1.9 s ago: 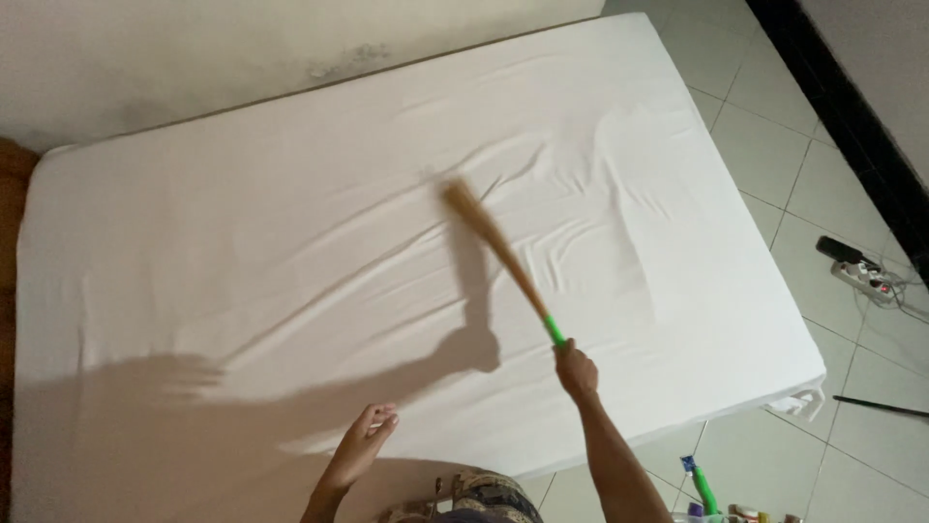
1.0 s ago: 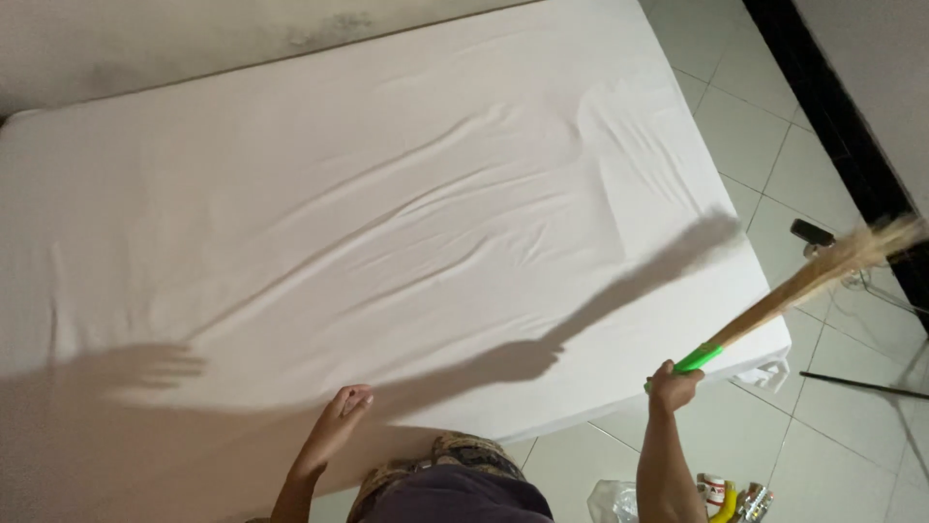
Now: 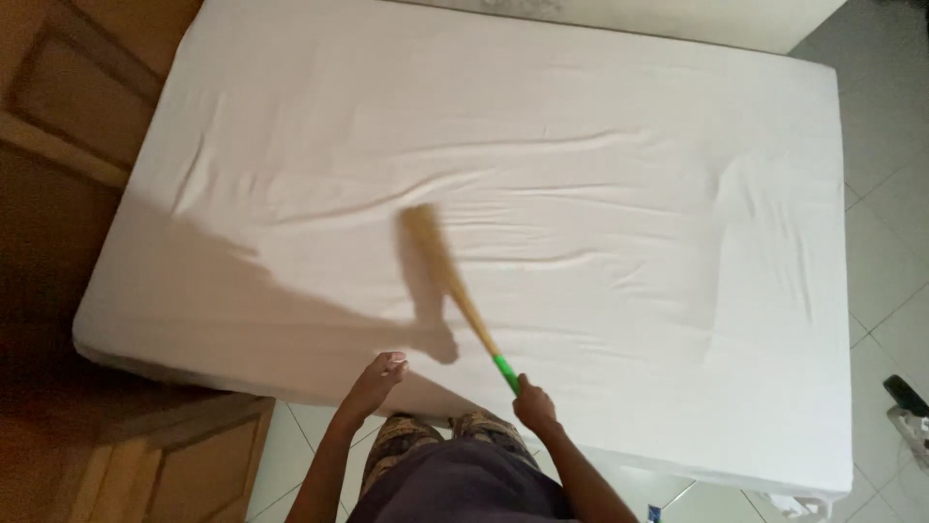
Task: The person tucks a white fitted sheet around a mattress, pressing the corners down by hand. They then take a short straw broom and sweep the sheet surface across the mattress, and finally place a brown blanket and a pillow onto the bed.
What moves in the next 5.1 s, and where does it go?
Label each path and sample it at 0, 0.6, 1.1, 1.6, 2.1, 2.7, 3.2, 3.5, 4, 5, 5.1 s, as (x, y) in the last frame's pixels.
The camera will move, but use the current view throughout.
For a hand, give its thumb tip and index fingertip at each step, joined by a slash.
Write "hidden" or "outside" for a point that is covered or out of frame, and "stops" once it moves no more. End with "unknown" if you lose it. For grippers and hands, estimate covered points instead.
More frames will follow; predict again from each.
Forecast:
short straw broom with green handle: (464, 302) (545, 225) (654, 286) (596, 320) (732, 412) outside (792, 503) (815, 373) (900, 383) (882, 292) (828, 253)
left hand: (402, 364)/(401, 357) (380, 369)/(378, 368) (401, 363)/(399, 359) (445, 378)/(446, 371) (445, 425)/(442, 413) (420, 445)/(420, 433) (528, 418)/(526, 405) (591, 423)/(579, 413) (604, 412)/(588, 402) (585, 406)/(565, 394) (580, 406)/(559, 393)
right hand: (527, 397)/(529, 379) (559, 312)/(563, 301) (642, 374)/(647, 390) (622, 437)/(642, 444) (640, 511)/outside outside outside (778, 495)/(789, 503) (831, 460)/(829, 473) (805, 326)/(805, 338) (755, 339)/(766, 344)

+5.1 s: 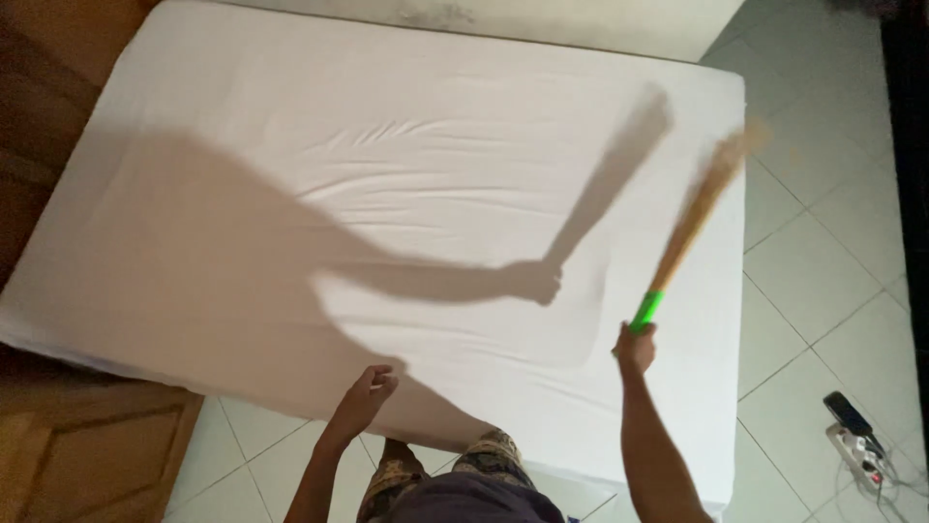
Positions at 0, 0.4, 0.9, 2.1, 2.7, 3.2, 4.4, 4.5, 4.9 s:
short straw broom with green handle: (685, 235) (397, 334) (326, 372) (270, 376) (274, 260) (242, 178) (228, 150) (188, 207) (149, 144)
left hand: (393, 380)/(389, 370) (365, 389)/(363, 381) (261, 401)/(269, 393) (139, 415)/(156, 410) (96, 406)/(114, 400) (57, 409)/(78, 407) outside outside outside
right hand: (620, 323)/(634, 329) (500, 375)/(504, 364) (419, 408)/(421, 393) (368, 414)/(368, 408) (340, 322)/(339, 307) (274, 255)/(282, 248) (253, 237)/(265, 233) (250, 276)/(252, 268) (228, 232)/(234, 218)

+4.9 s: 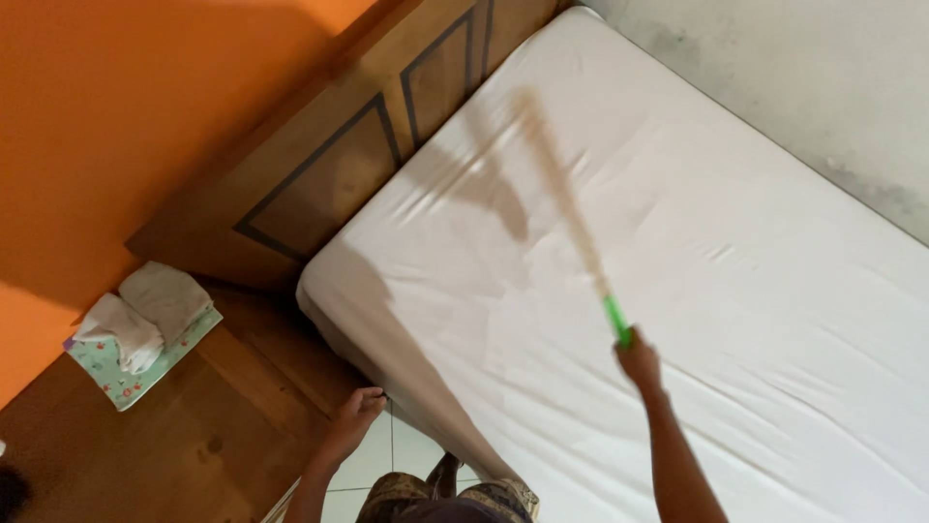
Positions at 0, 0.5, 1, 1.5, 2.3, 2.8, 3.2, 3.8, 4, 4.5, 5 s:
short straw broom with green handle: (575, 221) (441, 315) (509, 233) (488, 290) (448, 354) (460, 386) (569, 321) (562, 357) (482, 461) (518, 440) (580, 447)
left hand: (382, 397)/(380, 393) (378, 399)/(378, 395) (380, 398)/(378, 392) (390, 385)/(389, 378) (384, 397)/(382, 387) (402, 409)/(400, 398) (406, 418)/(406, 410) (416, 421)/(414, 408) (410, 425)/(412, 415) (412, 427)/(415, 411) (400, 469)/(409, 454)
right hand: (611, 342)/(624, 333) (572, 353)/(565, 339) (559, 312)/(561, 306) (539, 383)/(539, 377) (558, 441)/(558, 423) (563, 469)/(562, 452) (588, 412)/(593, 410) (601, 466)/(602, 457) outside/(579, 513) outside outside

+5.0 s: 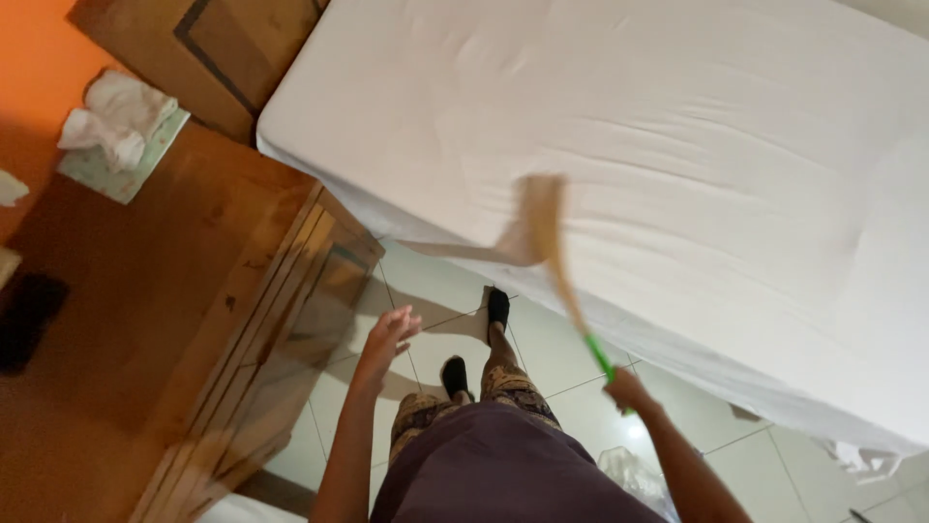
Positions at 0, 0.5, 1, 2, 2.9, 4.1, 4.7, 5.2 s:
short straw broom with green handle: (563, 288) (670, 260) (707, 336) (602, 498) (760, 257) (672, 170) (626, 268) (812, 188)
left hand: (404, 316)/(409, 311) (426, 326)/(430, 320) (447, 340)/(448, 334) (580, 358)/(571, 347) (529, 332)/(526, 325) (506, 300)/(502, 297) (561, 352)/(552, 361) (584, 389)/(577, 388)
right hand: (608, 385)/(612, 379) (655, 384)/(675, 375) (756, 486)/(768, 468) outside (729, 376)/(736, 375) (732, 277)/(741, 263) (725, 358)/(734, 355) (827, 319)/(835, 330)

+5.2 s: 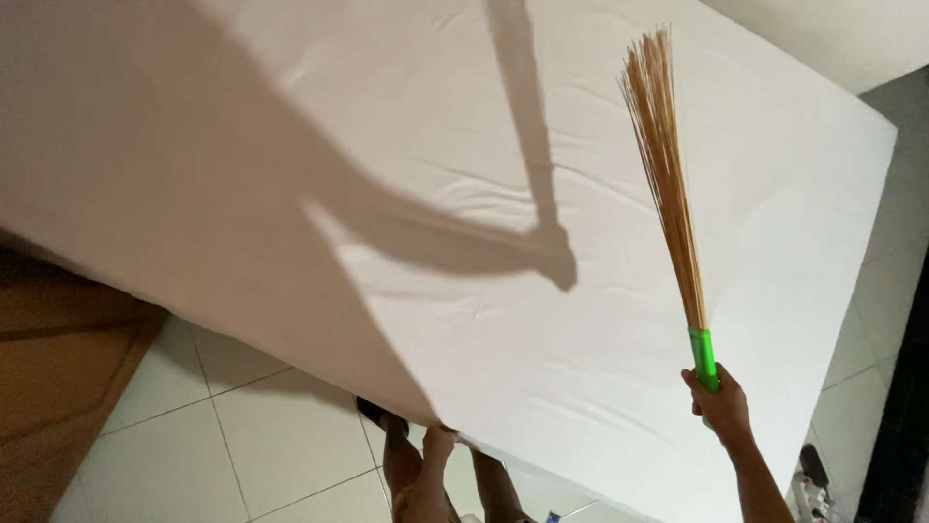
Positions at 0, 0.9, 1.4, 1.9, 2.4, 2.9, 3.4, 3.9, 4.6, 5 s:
short straw broom with green handle: (678, 232) (667, 236) (638, 201) (520, 245) (429, 318) (368, 363) (384, 166) (379, 102) (348, 67) (192, 202)
left hand: (461, 429)/(456, 425) (462, 428)/(454, 438) (461, 410)/(463, 424) (347, 407)/(346, 407) (362, 376)/(368, 378) (351, 383)/(350, 391) (338, 381)/(332, 380) (276, 334)/(281, 328) (160, 320)/(170, 315) (100, 305)/(110, 301)
right hand: (683, 373)/(691, 383) (681, 364)/(689, 374) (644, 330)/(657, 328) (622, 339)/(630, 330) (561, 379)/(566, 371) (505, 360)/(498, 351) (456, 260)/(457, 253) (440, 214)/(449, 193) (393, 192)/(405, 177) (322, 257)/(316, 239)

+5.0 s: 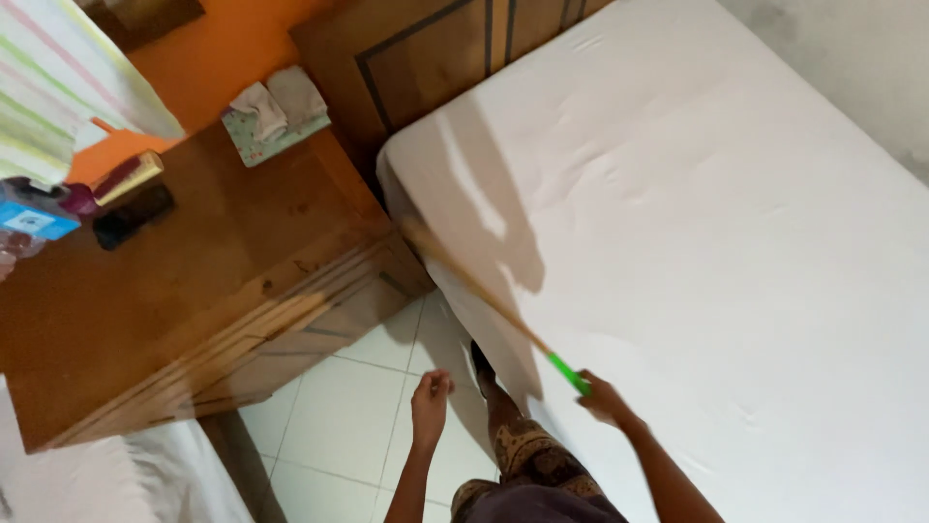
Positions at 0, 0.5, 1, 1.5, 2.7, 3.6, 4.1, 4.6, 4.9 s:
short straw broom with green handle: (501, 309) (556, 217) (610, 141) (475, 230) (648, 144) (629, 439) (669, 353) (679, 482) outside
left hand: (448, 380)/(450, 377) (417, 305)/(418, 304) (413, 239)/(416, 242) (424, 201)/(428, 202) (475, 155)/(477, 161) (505, 224)/(508, 228) (508, 264)/(511, 267) (490, 272)/(494, 274) (490, 268)/(494, 270)
right hand: (579, 399)/(577, 379) (572, 277)/(573, 280) (586, 243)/(594, 239) (568, 296)/(565, 277) (598, 231)/(614, 240) (534, 451)/(530, 472) (579, 427)/(583, 444) (539, 504)/(531, 521) outside

